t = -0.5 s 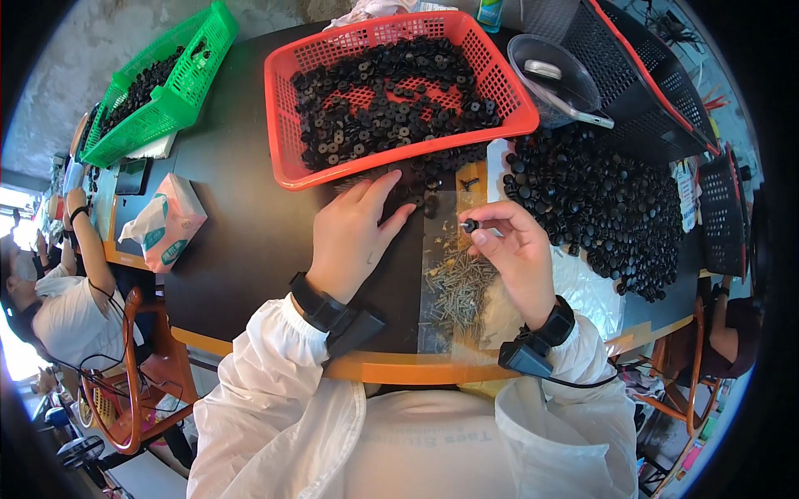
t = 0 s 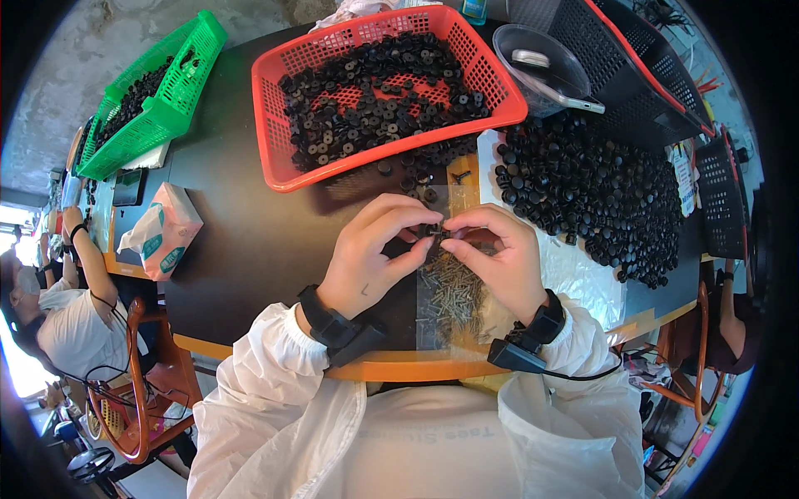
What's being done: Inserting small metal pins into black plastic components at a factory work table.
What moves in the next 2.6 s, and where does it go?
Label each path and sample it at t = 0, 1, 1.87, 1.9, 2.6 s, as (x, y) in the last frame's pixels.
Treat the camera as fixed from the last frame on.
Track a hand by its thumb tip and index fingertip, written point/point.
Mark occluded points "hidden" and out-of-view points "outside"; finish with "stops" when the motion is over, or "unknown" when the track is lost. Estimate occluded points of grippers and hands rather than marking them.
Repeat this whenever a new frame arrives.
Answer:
black plastic cap with metal pin: (446, 233) (447, 245) (450, 255) (449, 255) hidden
black plastic disc: (428, 230) (437, 246) (441, 260) (440, 259) hidden
left hand: (426, 241)/(434, 214) (434, 260)/(434, 232) (436, 268)/(435, 243) (436, 268)/(436, 243) (434, 276)/(446, 261)
right hand: (446, 247)/(448, 225) (451, 256)/(454, 236) (452, 264)/(444, 232) (451, 262)/(442, 231) (445, 278)/(433, 258)

